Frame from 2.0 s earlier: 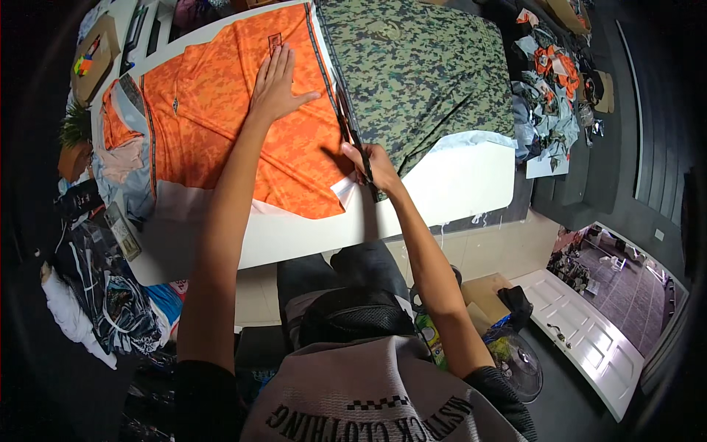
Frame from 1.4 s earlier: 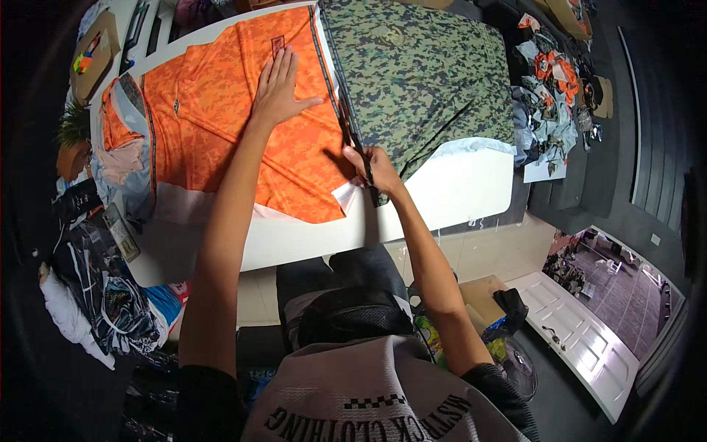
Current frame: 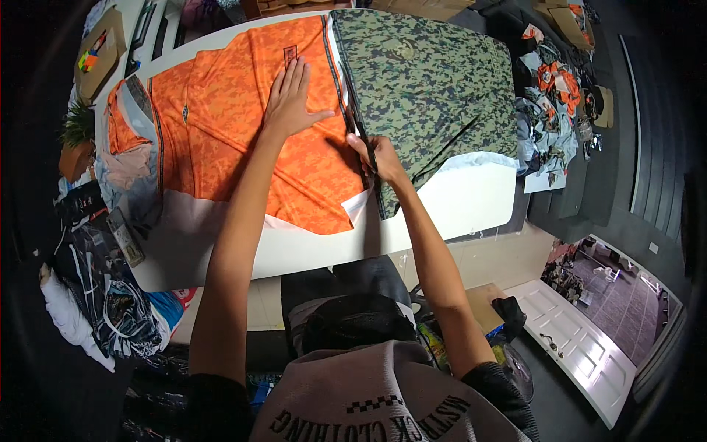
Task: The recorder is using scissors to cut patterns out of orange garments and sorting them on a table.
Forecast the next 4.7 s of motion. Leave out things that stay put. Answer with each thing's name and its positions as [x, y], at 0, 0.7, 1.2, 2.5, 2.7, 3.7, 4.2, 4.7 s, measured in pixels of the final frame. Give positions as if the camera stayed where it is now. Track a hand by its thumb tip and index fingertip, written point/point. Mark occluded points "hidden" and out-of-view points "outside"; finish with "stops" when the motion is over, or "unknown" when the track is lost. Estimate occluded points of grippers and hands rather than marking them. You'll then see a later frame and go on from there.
large black tailor's scissors: [362, 130] [358, 117] [358, 117] [360, 123] [356, 130] [344, 107] [339, 96] [337, 94]
right hand: [350, 138]/[363, 161] [349, 124]/[360, 149] [346, 123]/[358, 147] [357, 132]/[367, 164] [353, 142]/[365, 170] [337, 121]/[352, 143] [329, 108]/[345, 130] [328, 107]/[342, 127]

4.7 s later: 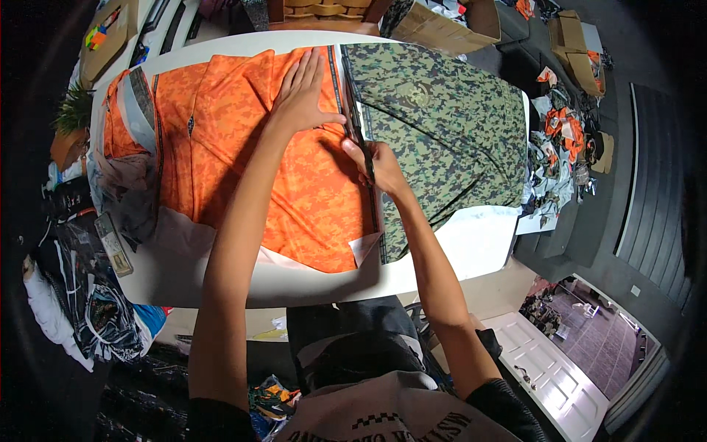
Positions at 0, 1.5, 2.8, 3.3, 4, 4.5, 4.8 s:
large black tailor's scissors: [358, 131] [480, 200] [286, 363] [274, 387] [338, 378] [391, 365] [458, 316]
orange camouflage fabric panel with logo: [265, 152] [399, 197] outside outside outside outside outside
green camouflage fabric panel: [436, 135] [457, 146] [400, 232] [320, 409] [322, 420] hidden hidden
left hand: [342, 116]/[324, 54] [331, 115]/[311, 56] [399, 310]/[400, 304] outside [400, 267]/[412, 260] [248, 264]/[248, 248] [280, 186]/[267, 165]
right hand: [347, 145]/[357, 168] [458, 201]/[450, 225] [283, 345]/[268, 339] [273, 372]/[269, 364] [274, 358]/[266, 357] [383, 353]/[372, 359] [445, 301]/[435, 311]

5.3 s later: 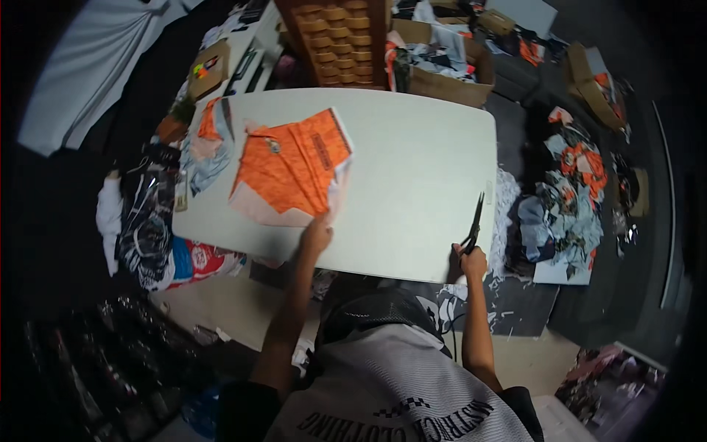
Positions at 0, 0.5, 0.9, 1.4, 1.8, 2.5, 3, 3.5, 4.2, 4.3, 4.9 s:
large black tailor's scissors: [475, 227] [447, 226] [410, 238] stops
orange camouflage fabric panel with logo: [293, 168] [295, 181] [270, 181] [290, 180] [296, 180] [300, 178] [274, 100] [300, 97] [320, 150] [321, 155] [322, 171]
left hand: [327, 228]/[328, 213] [321, 242]/[328, 232] [256, 208]/[251, 187] [254, 211]/[252, 195] [255, 216]/[254, 209] [252, 205]/[252, 199] [188, 82]/[191, 77] [183, 137]/[184, 128] [232, 199]/[230, 195] [234, 207]/[233, 204] [239, 237]/[239, 233]
right hand: [456, 245]/[468, 257] [442, 233]/[452, 235] [359, 222]/[360, 215] [395, 229]/[400, 228] [386, 235]/[391, 235] [386, 227]/[387, 229] [449, 94]/[448, 91] [447, 148]/[446, 148] [410, 213]/[410, 211] [408, 223]/[409, 220] [402, 249]/[404, 245]

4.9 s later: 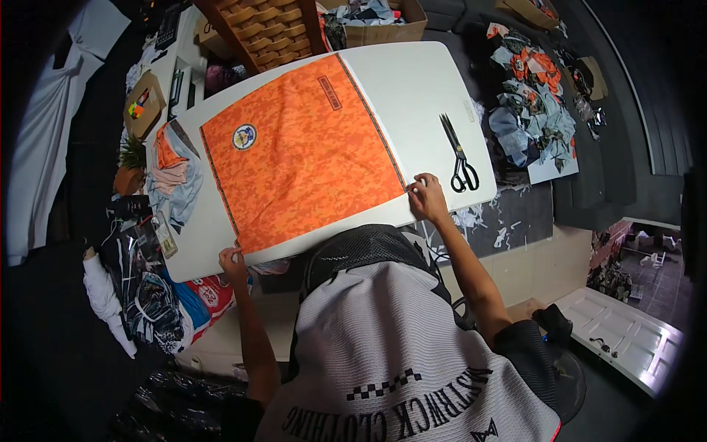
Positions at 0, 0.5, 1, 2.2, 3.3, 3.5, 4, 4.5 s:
large black tailor's scissors: [460, 155] [460, 155] [462, 150] [460, 231] [442, 205] [438, 207] stops
left hand: [241, 254]/[239, 250] [247, 266]/[245, 261] [195, 348]/[198, 311] [238, 259]/[253, 259] [307, 199]/[311, 193] [305, 203]/[309, 197] stops
right hand: [411, 193]/[410, 188] [430, 189]/[431, 179] [456, 178]/[464, 170] [438, 276]/[435, 274] [415, 247]/[425, 257] stops

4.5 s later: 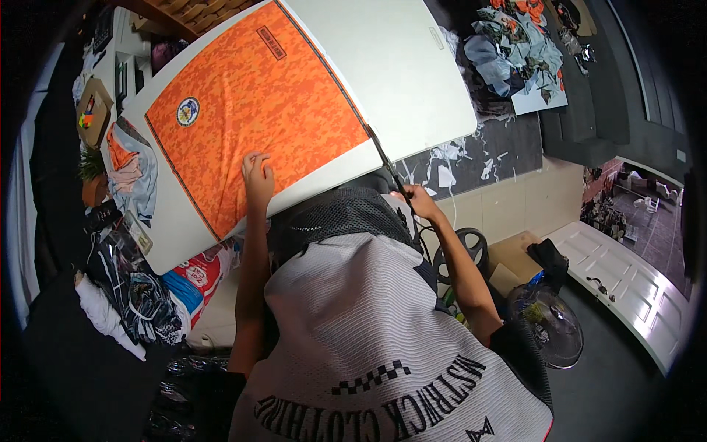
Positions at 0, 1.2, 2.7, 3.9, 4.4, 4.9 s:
large black tailor's scissors: [390, 167] [385, 156] [377, 146] [375, 143] [375, 141] [368, 129]
left hand: [267, 168]/[269, 156] [247, 187]/[240, 174] [358, 126]/[339, 94] [359, 126]/[337, 95] [358, 126]/[338, 95] [356, 115]/[334, 86]
right hand: [391, 195]/[405, 206] [389, 187]/[405, 197] [381, 172]/[396, 184] [376, 167]/[387, 180] [376, 167]/[387, 181] [370, 154]/[384, 170]

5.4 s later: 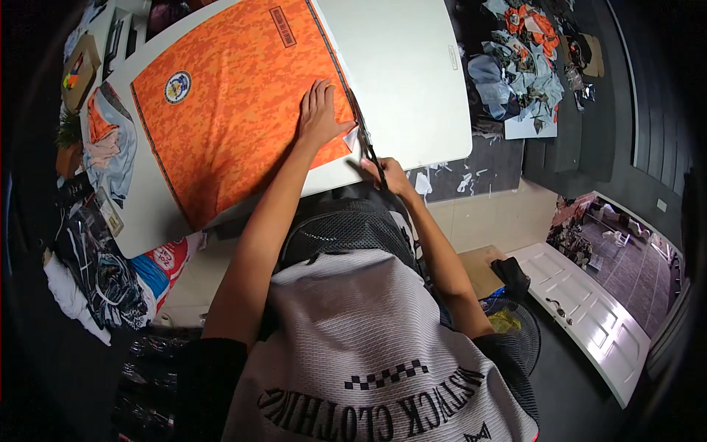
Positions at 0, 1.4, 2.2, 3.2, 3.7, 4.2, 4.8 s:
large black tailor's scissors: [366, 137] [362, 131] [364, 130] [358, 120] [354, 108] [354, 107] [351, 99]
left hand: [352, 120]/[334, 86] [346, 105]/[327, 59] unknown
right hand: [363, 162]/[372, 181] [358, 151]/[368, 169] [358, 154]/[369, 170] [353, 141]/[364, 161] [350, 131]/[362, 152] [348, 129]/[362, 151] [347, 119]/[360, 143]

